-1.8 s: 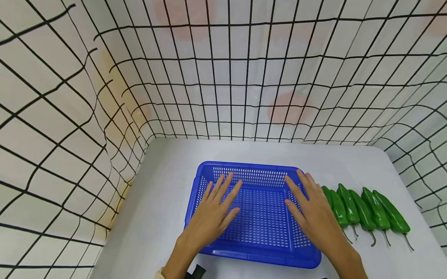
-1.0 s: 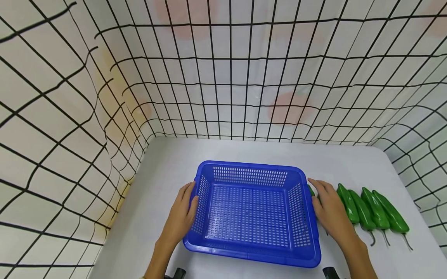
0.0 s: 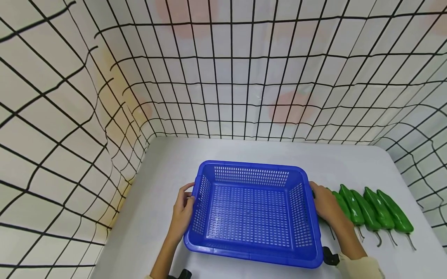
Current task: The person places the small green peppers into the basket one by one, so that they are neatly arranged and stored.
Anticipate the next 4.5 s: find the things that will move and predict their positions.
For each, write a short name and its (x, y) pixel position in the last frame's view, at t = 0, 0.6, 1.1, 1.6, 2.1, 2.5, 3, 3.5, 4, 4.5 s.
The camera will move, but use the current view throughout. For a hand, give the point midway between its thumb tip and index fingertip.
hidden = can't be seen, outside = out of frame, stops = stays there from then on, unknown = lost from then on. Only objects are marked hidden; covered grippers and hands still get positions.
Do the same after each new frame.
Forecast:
small green pepper: (317, 198) (320, 200) (318, 188) (284, 188) (252, 195) (235, 196) (222, 199) (217, 200) stops
right hand: (309, 188) (318, 184) (318, 172) (282, 170) (250, 180) (234, 182) (221, 185) (216, 186) (217, 184) (241, 182)

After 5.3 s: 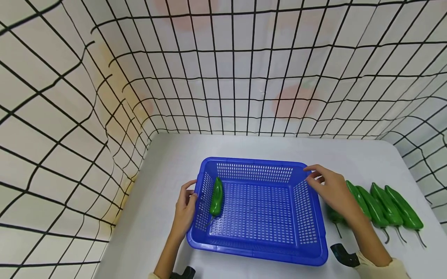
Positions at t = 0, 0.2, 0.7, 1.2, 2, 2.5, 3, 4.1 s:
small green pepper: (334, 212) (334, 212) (333, 204) (329, 204) (327, 205) (332, 202) (330, 189) (272, 184)
right hand: (309, 173) (317, 175) (335, 188) (329, 191) (324, 192) (330, 187) (333, 174) (274, 170)

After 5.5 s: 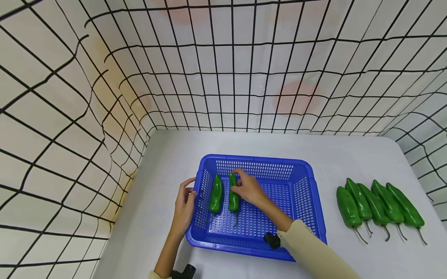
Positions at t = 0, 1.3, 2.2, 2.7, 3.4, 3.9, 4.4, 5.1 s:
small green pepper: (348, 207) (348, 207) (348, 207) (347, 208) (344, 210) (344, 207) (343, 195) (320, 178)
right hand: (235, 180) (242, 179) (323, 168) (339, 189) (338, 195) (342, 189) (341, 177) (321, 158)

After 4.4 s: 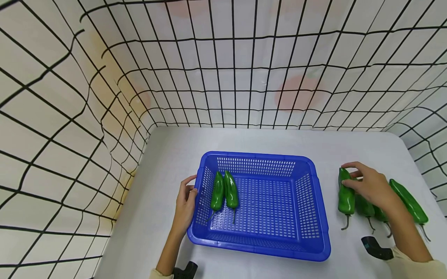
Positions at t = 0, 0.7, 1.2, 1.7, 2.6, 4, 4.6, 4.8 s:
small green pepper: (346, 192) (324, 176) (285, 181) (265, 184) (247, 190) (243, 192) stops
right hand: (344, 174) (324, 155) (285, 163) (263, 169) (244, 174) (249, 173) (284, 165) (302, 161)

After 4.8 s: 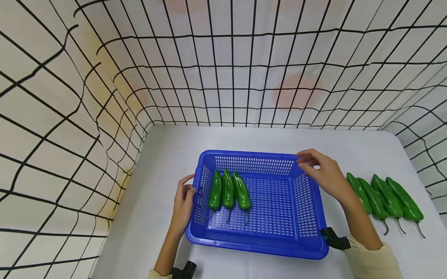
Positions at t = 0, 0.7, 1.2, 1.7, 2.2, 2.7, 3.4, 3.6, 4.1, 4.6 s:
small green pepper: (359, 193) (359, 193) (359, 193) (353, 195) (350, 195) (347, 184) (329, 170) (317, 169) (291, 172) (274, 180)
right hand: (300, 160) (348, 167) (355, 175) (353, 179) (353, 179) (351, 166) (332, 152) (320, 150) (292, 155) (275, 163)

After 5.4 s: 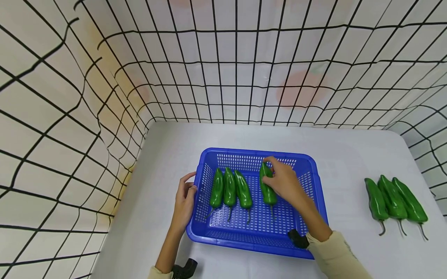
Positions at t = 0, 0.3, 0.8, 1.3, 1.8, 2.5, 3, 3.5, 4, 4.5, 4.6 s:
small green pepper: (267, 184) (262, 187) (255, 190) stops
right hand: (266, 169) (259, 172) (250, 176) (253, 174) (263, 170) (323, 162) (367, 175) (376, 181) (371, 183) (374, 182) (374, 180)

